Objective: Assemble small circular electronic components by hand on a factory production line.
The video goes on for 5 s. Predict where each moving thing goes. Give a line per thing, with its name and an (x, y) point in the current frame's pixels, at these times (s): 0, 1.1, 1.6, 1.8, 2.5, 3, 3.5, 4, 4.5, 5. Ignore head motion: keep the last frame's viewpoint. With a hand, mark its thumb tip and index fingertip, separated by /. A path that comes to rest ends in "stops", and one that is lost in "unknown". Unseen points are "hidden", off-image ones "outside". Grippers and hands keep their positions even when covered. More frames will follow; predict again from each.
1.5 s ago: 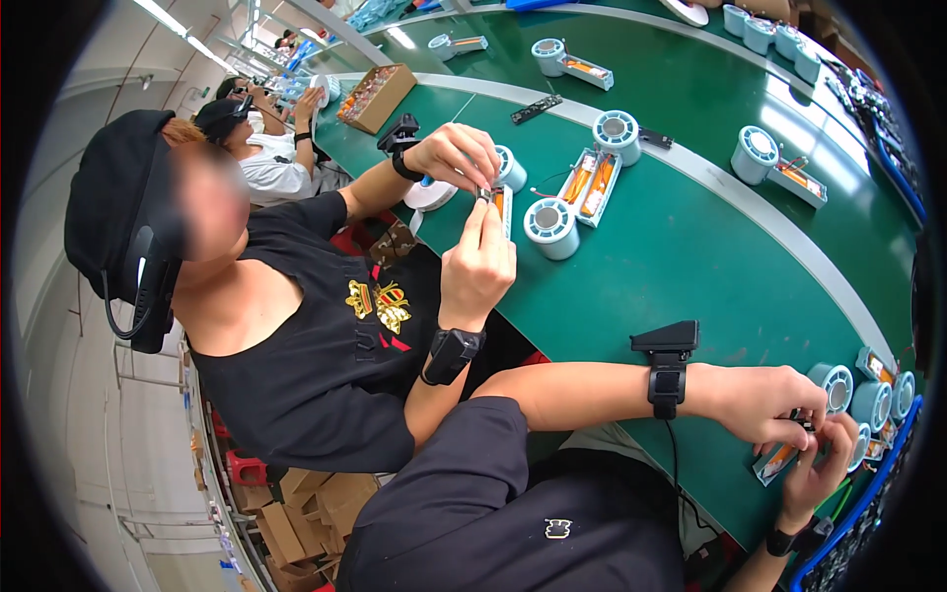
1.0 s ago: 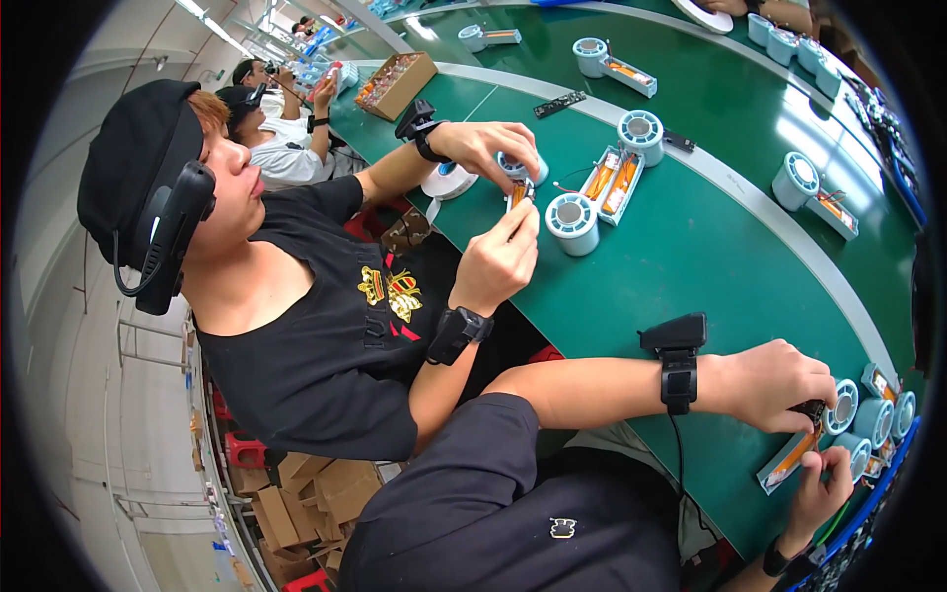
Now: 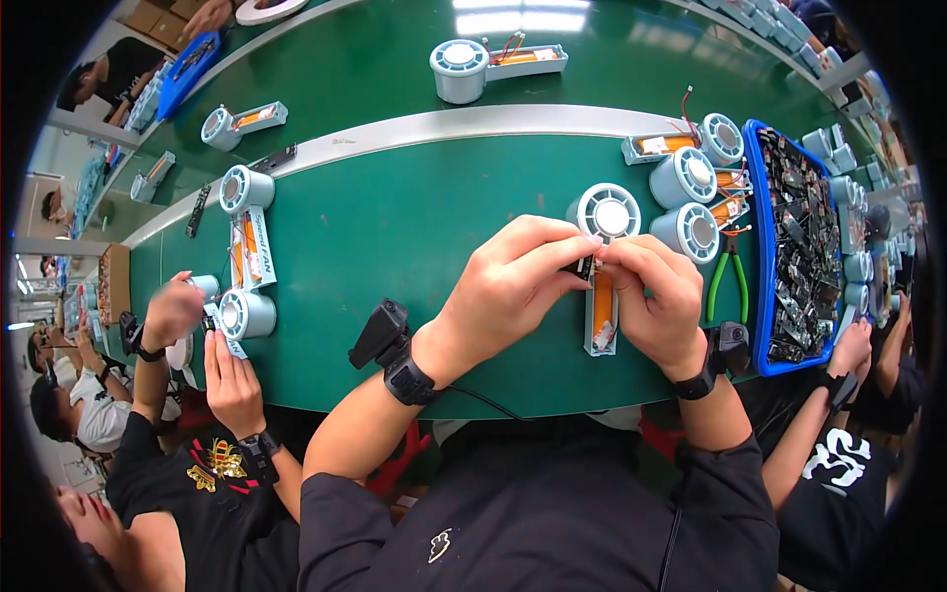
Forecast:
light blue handheld fan with open handle: (604, 274) (602, 263) (581, 268) (572, 265) (571, 268) (585, 268) (584, 266) (585, 270) (579, 263) (573, 262)
small black circuit board: (583, 266) (575, 222) (560, 239) (538, 260) (535, 267) (567, 264) (568, 261) (567, 267) (559, 271) (552, 312)
left hand: (577, 281)/(598, 241) (578, 234)/(574, 207) (558, 259)/(568, 219) (534, 277)/(558, 241) (553, 272)/(564, 237) (584, 290)/(582, 259) (576, 281)/(575, 258) (582, 287)/(578, 259) (583, 299)/(578, 277) (586, 293)/(572, 269)
right hand: (607, 259)/(602, 252) (610, 260)/(608, 243) (619, 247)/(615, 240) (582, 249)/(567, 236) (583, 260)/(582, 249) (601, 262)/(603, 254) (598, 261)/(600, 250) (595, 261)/(598, 255) (594, 258)/(611, 264) (611, 259)/(624, 264)

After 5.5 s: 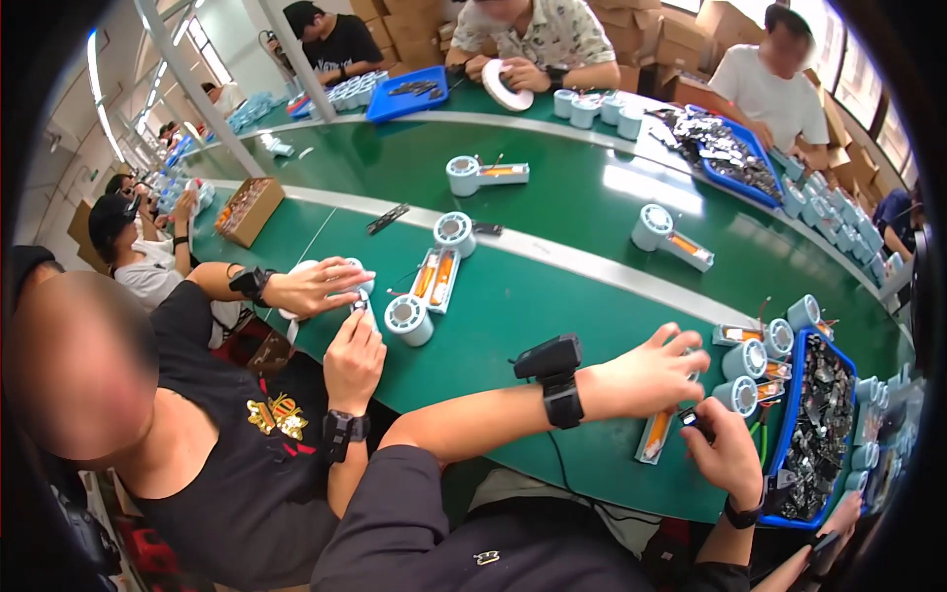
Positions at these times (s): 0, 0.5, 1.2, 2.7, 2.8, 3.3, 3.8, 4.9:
light blue handheld fan with open handle: (660, 422) (664, 423) (665, 413) (675, 394) (678, 394) (676, 398) (651, 354) (617, 197)
light blue handheld fan with open handle: (482, 175) (482, 175) (482, 175) (482, 175) (482, 175) (482, 175) (482, 175) (634, 268)
small black circuit board: (691, 420) (697, 416) (673, 419) (704, 419) (703, 419) (686, 426) (657, 373) (640, 201)
left hand: (676, 392)/(695, 380) (668, 414)/(675, 401) (649, 413)/(655, 403) (664, 391)/(655, 384) (663, 395)/(651, 389) (665, 398)/(652, 392) (626, 352)/(621, 349) (594, 258)/(623, 231)
right hand: (685, 434)/(697, 431) (691, 430)/(700, 426) (652, 434)/(659, 413) (688, 419)/(698, 402) (684, 417)/(696, 396) (690, 431)/(690, 406) (667, 442)/(679, 415) (789, 450)/(795, 439)

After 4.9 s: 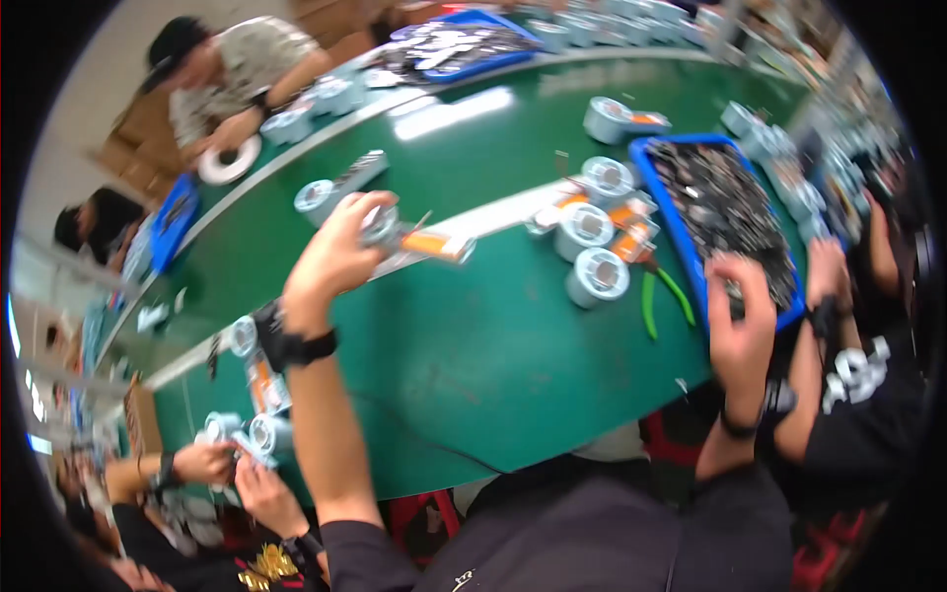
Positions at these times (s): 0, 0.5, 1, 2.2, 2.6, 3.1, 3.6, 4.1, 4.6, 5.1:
light blue handheld fan with open handle: (411, 237) (459, 349) (464, 380) (452, 353) (452, 355) (450, 357) (464, 345) (473, 342) (500, 332) (478, 363)
small black circuit board: hidden hidden (540, 273) (387, 306) (416, 344) (425, 374) (433, 358) (441, 342) (462, 340) (460, 361)
left hand: (380, 250)/(391, 203) (420, 353)/(468, 283) (477, 324)/(470, 289) (397, 316)/(404, 294) (411, 343)/(428, 323) (417, 355)/(435, 326) (449, 350)/(464, 327) (445, 340)/(453, 329) (482, 358)/(452, 333) (469, 374)/(453, 346)
right hand: (718, 283)/(717, 268) (694, 221)/(691, 200) (573, 261)/(571, 259) (455, 364)/(443, 352) (439, 356)/(426, 347) (448, 340)/(436, 335) (476, 332)/(478, 325) (490, 310)/(488, 286) (538, 287)/(531, 276) (488, 345)/(463, 340)

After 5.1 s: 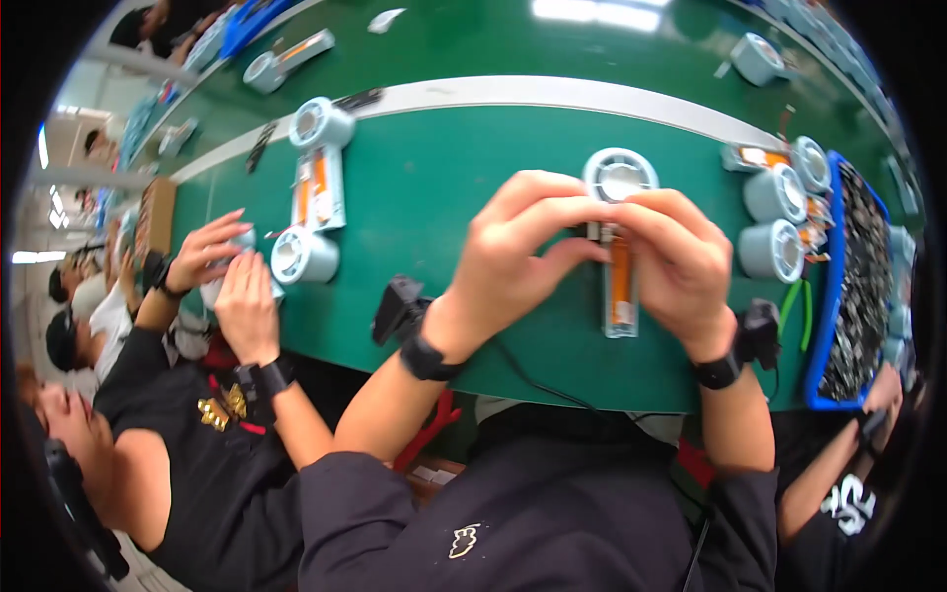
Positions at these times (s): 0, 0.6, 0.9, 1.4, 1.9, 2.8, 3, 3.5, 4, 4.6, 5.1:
light blue handheld fan with open handle: (620, 244) (620, 238) (615, 236) (617, 239) (620, 236) (622, 236) (614, 236) (657, 231) (654, 241) (644, 240) (641, 242)
small black circuit board: (596, 232) (583, 229) (574, 226) (574, 230) (572, 234) (589, 235) (599, 242) (645, 236) (626, 246) stops
left hand: (594, 253)/(604, 211) (592, 249)/(601, 209) (584, 245)/(586, 201) (585, 250)/(587, 208) (577, 239)/(591, 225) (592, 252)/(609, 213) (598, 257)/(612, 221) (657, 263)/(657, 230) (654, 269)/(655, 228) (637, 268)/(643, 228) (638, 268)/(639, 225)
right hand: (631, 229)/(613, 210) (615, 233)/(602, 219) (605, 225)/(603, 212) (606, 230)/(598, 216) (600, 245)/(592, 228) (621, 234)/(620, 215) (621, 239)/(616, 224) (679, 221)/(676, 208) (664, 233)/(667, 224) (651, 244)/(649, 231) (655, 240)/(652, 227)

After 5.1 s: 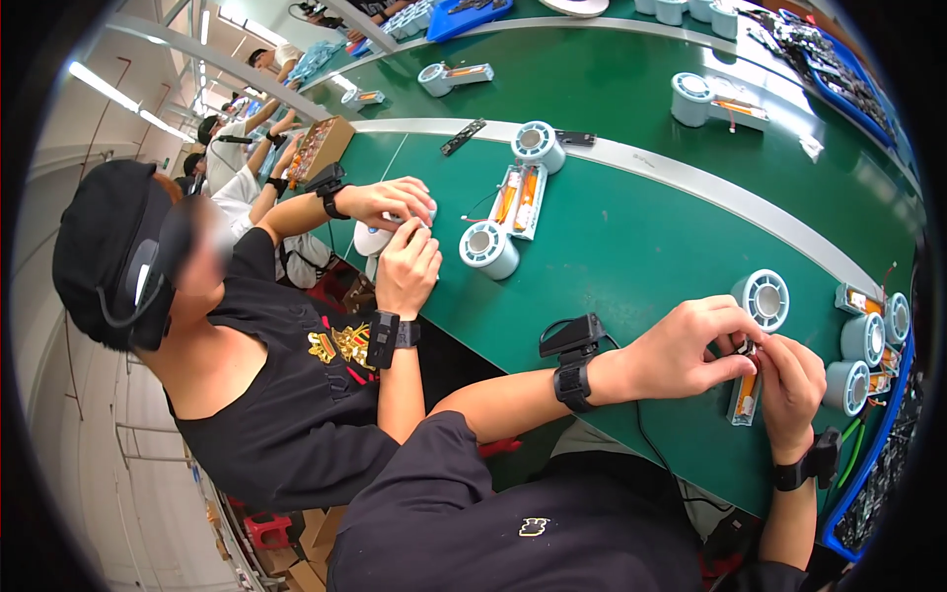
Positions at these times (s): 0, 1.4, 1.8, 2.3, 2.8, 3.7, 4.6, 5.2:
light blue handheld fan with open handle: (753, 349) (755, 350) (759, 349) (775, 353) (773, 357) (774, 333) (827, 216) (865, 190)
light blue handheld fan with open handle: (451, 77) (451, 77) (451, 77) (451, 77) (451, 77) (451, 77) (451, 77) (898, 215)
small black circuit board: (735, 348) (727, 370) (773, 404) (810, 350) (801, 364) (779, 357) hidden hidden
left hand: (743, 368)/(757, 335) (751, 377)/(747, 360) (778, 380)/(770, 378) (776, 352)/(775, 343) (765, 350)/(770, 341) (730, 335)/(739, 332) (746, 169)/(739, 162) (865, 210)/(862, 161)
right hand: (762, 352)/(764, 340) (763, 350)/(772, 352) (760, 383)/(767, 389) (801, 348)/(806, 343) (789, 358)/(785, 340) (743, 365)/(759, 338) (761, 427)/(805, 381) (867, 438)/(878, 424)

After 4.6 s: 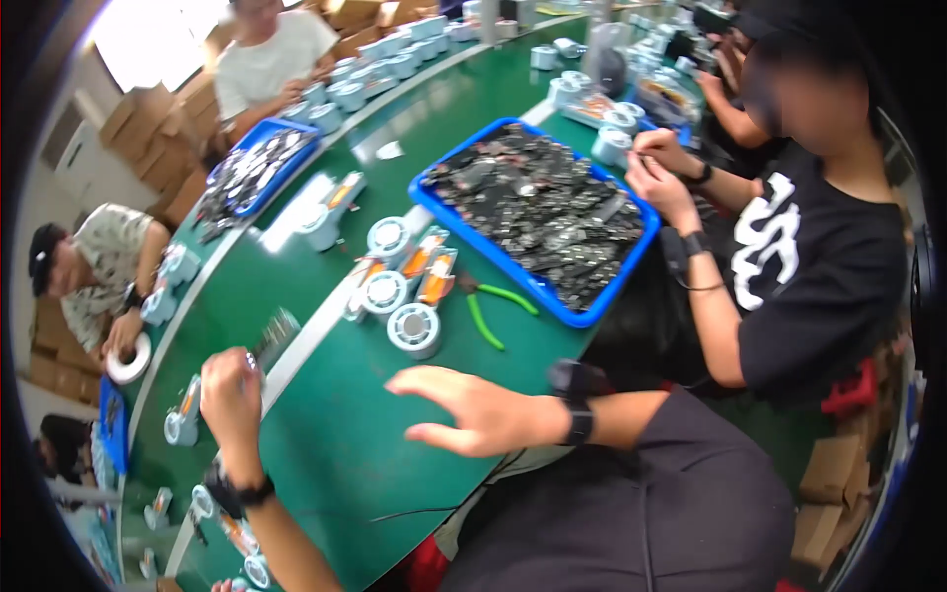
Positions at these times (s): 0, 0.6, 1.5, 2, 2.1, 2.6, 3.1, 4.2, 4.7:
light blue handheld fan with open handle: (263, 349) (290, 238) stops
light blue handheld fan with open handle: (330, 212) (322, 206) (381, 410) (358, 425) (358, 425) (358, 425) (358, 425) (302, 453) (299, 448)
light blue handheld fan with open handle: (184, 414) (184, 414) (184, 414) (217, 356) (217, 352) (257, 405) (283, 406) hidden (229, 288)
small black circuit board: (275, 334) (293, 226) stops
small black circuit board: hidden hidden hidden hidden hidden hidden hidden (275, 373) (242, 300)
left hand: (252, 367)/(245, 371) (331, 223)/(301, 202) (342, 429)/(362, 377) (220, 365)/(201, 346) (219, 369)/(204, 349) (250, 428)/(242, 399) (265, 417)/(272, 394) (297, 451)/(299, 436) (300, 446)/(300, 432)
right hand: (420, 440)/(392, 390) (464, 310)/(455, 294) (490, 180)/(472, 164) (454, 190)/(451, 185) (451, 188)/(449, 184) (474, 163)/(475, 154) (472, 178)/(492, 173) (305, 373)/(291, 355) (270, 311)/(235, 297)

